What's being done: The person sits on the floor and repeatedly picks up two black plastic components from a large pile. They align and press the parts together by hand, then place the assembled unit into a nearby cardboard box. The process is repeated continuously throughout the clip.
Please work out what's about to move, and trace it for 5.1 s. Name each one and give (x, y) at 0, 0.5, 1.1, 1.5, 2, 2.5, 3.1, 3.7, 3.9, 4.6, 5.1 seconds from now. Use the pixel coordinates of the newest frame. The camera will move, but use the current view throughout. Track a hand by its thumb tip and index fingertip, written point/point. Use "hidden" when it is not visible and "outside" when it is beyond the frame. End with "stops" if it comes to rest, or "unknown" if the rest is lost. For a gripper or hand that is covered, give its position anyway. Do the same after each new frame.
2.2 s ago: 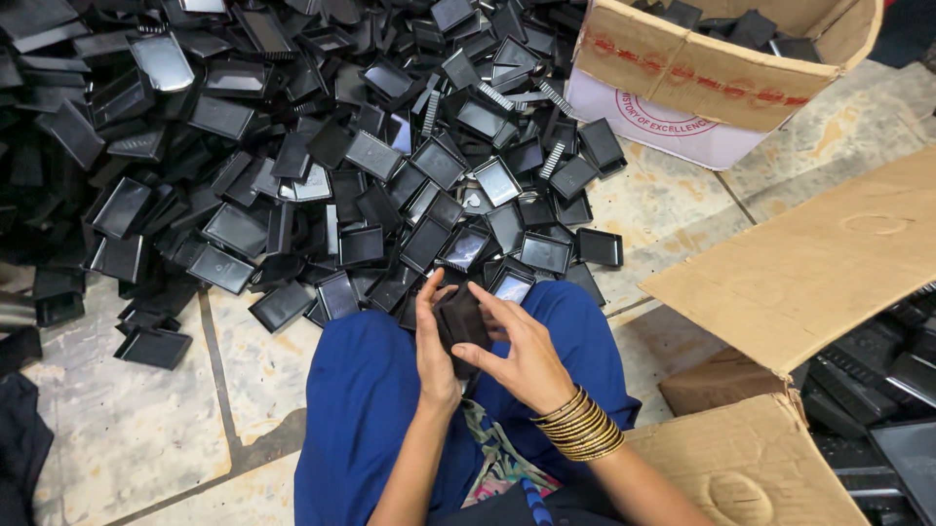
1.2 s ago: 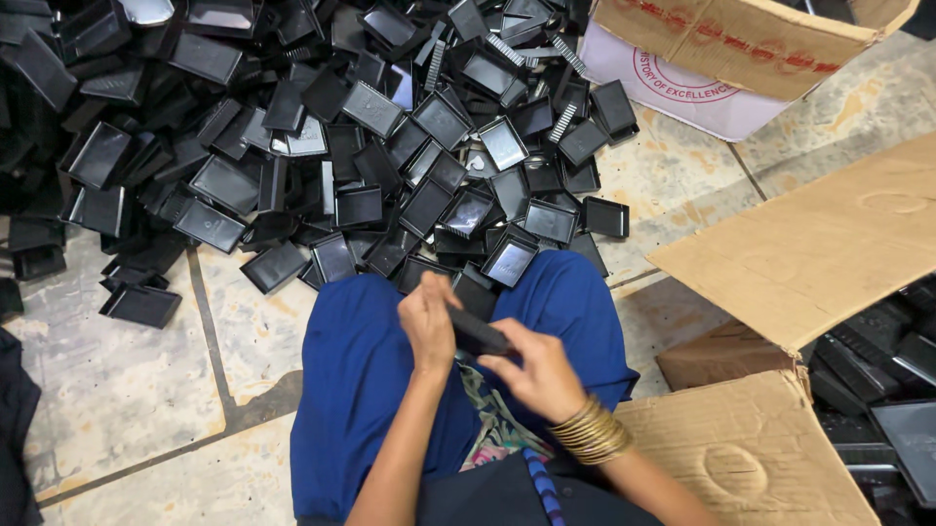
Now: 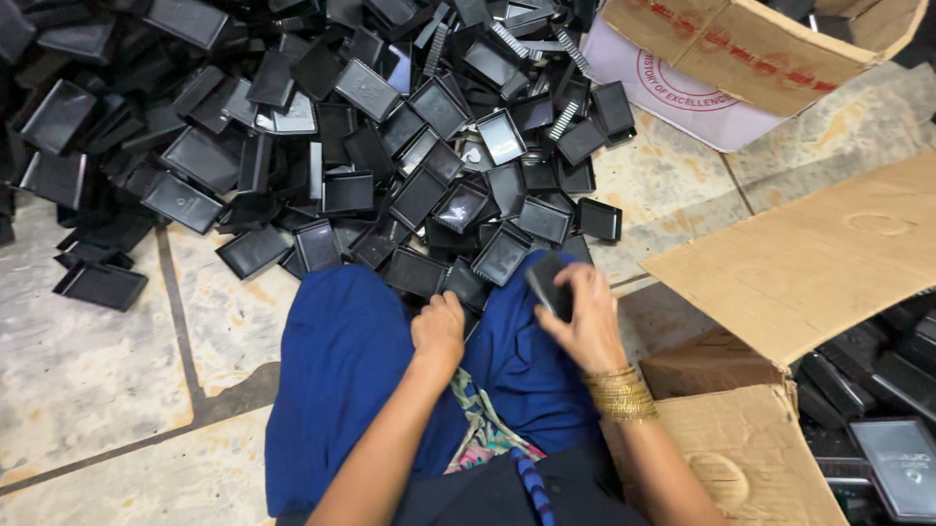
black plastic case lid: (550, 285) (562, 295) (497, 292) (485, 293) (463, 324) hidden hidden hidden hidden hidden hidden
black plastic case tray: (462, 320) (495, 322) (480, 294) (476, 295) (456, 328) hidden hidden hidden hidden hidden hidden
black plastic case tray: hidden hidden hidden hidden hidden hidden (459, 197) (401, 269) (398, 269) (429, 276) (448, 283)
black plastic case lid: hidden hidden hidden hidden hidden hidden (504, 175) (502, 181) (506, 190) (528, 277) (458, 278)
left hand: (455, 321)/(447, 302) (500, 346)/(497, 298) (462, 275)/(476, 247) (460, 277)/(471, 247) (406, 276)/(425, 303) (370, 270)/(415, 261) (418, 249)/(408, 243) (350, 242)/(391, 223) (346, 244)/(390, 226) (395, 244)/(432, 228) (423, 255)/(452, 233)
right hand: (539, 312)/(562, 278) (557, 327)/(568, 281) (486, 322)/(509, 261) (474, 329)/(496, 263) (466, 359)/(474, 324) (786, 440)/(760, 399) (464, 223)/(464, 205) (500, 188)/(519, 148) (515, 182)/(520, 157) (512, 306)/(534, 268) (451, 305)/(465, 245)

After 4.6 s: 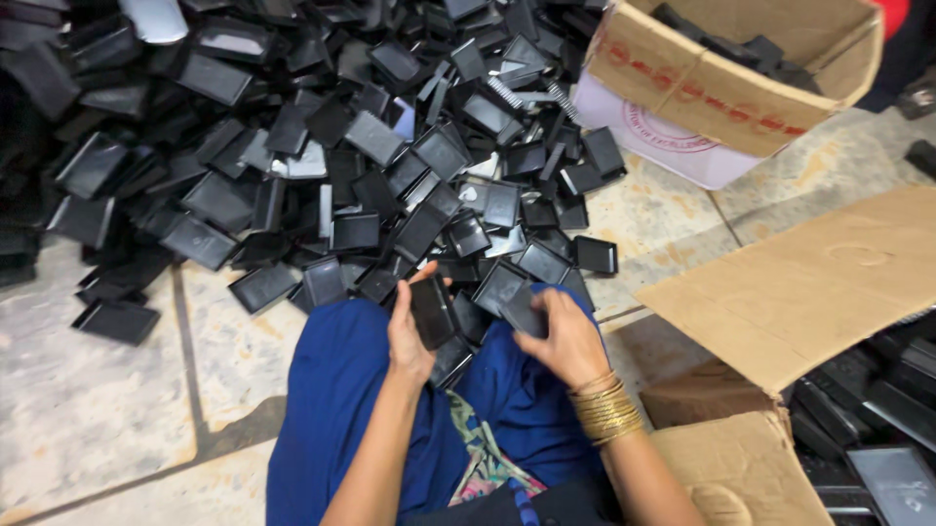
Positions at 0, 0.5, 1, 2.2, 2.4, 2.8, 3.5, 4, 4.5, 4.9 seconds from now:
black plastic case tray: (431, 310) (449, 317) (456, 331) hidden hidden hidden hidden hidden hidden hidden
black plastic case lid: (525, 310) (459, 311) (460, 327) hidden hidden hidden hidden hidden hidden hidden
black plastic case lid: hidden hidden hidden (372, 189) (378, 186) (525, 332) (550, 349) (488, 331) (478, 333) (469, 343)
black plastic case tray: hidden hidden hidden (418, 308) (418, 308) (418, 308) (437, 291) (461, 347) stops
left hand: (399, 280)/(434, 264) (426, 290)/(453, 269) (403, 293)/(433, 298) (395, 201)/(366, 192) (407, 200)/(395, 203) (520, 362)/(521, 355) (437, 314)/(420, 274) (454, 324)/(465, 303) (421, 321)/(459, 294) (425, 322)/(446, 293)
right hand: (511, 338)/(532, 301) (452, 338)/(465, 280) (461, 351)/(466, 317) (519, 405)/(507, 385) (530, 377)/(518, 374) (520, 376)/(528, 343) (549, 379)/(566, 352) (497, 361)/(495, 328) (478, 369)/(497, 315) (464, 394)/(482, 327)

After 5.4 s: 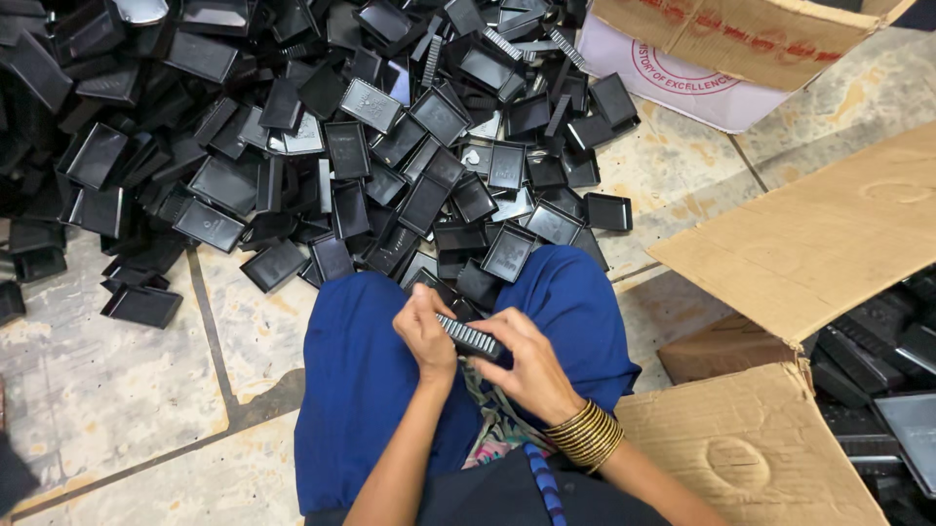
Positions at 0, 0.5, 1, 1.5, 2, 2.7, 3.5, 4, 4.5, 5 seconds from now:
black plastic case tray: hidden hidden (484, 269) (429, 286) (419, 284) (411, 279) (437, 295) (435, 283) (448, 299) (483, 321)
black plastic case lid: hidden hidden hidden hidden hidden hidden (470, 246) (443, 277) (453, 294) (487, 317)
left hand: (418, 286)/(443, 316) (443, 268)/(444, 265) (467, 269)/(464, 268) (399, 261)/(409, 246) (381, 256)/(413, 241) (374, 258)/(405, 248) (408, 253)/(441, 238) (403, 259)/(434, 240) (394, 263)/(423, 271) (415, 277)/(451, 295)
right hand: (476, 365)/(474, 326) (773, 359)/(766, 349) (532, 343)/(545, 279) (468, 327)/(452, 285) (414, 194)/(406, 172) (355, 152)/(344, 115) (457, 296)/(475, 263) (437, 315)/(453, 252) (454, 321)/(459, 291) (504, 342)/(508, 316)

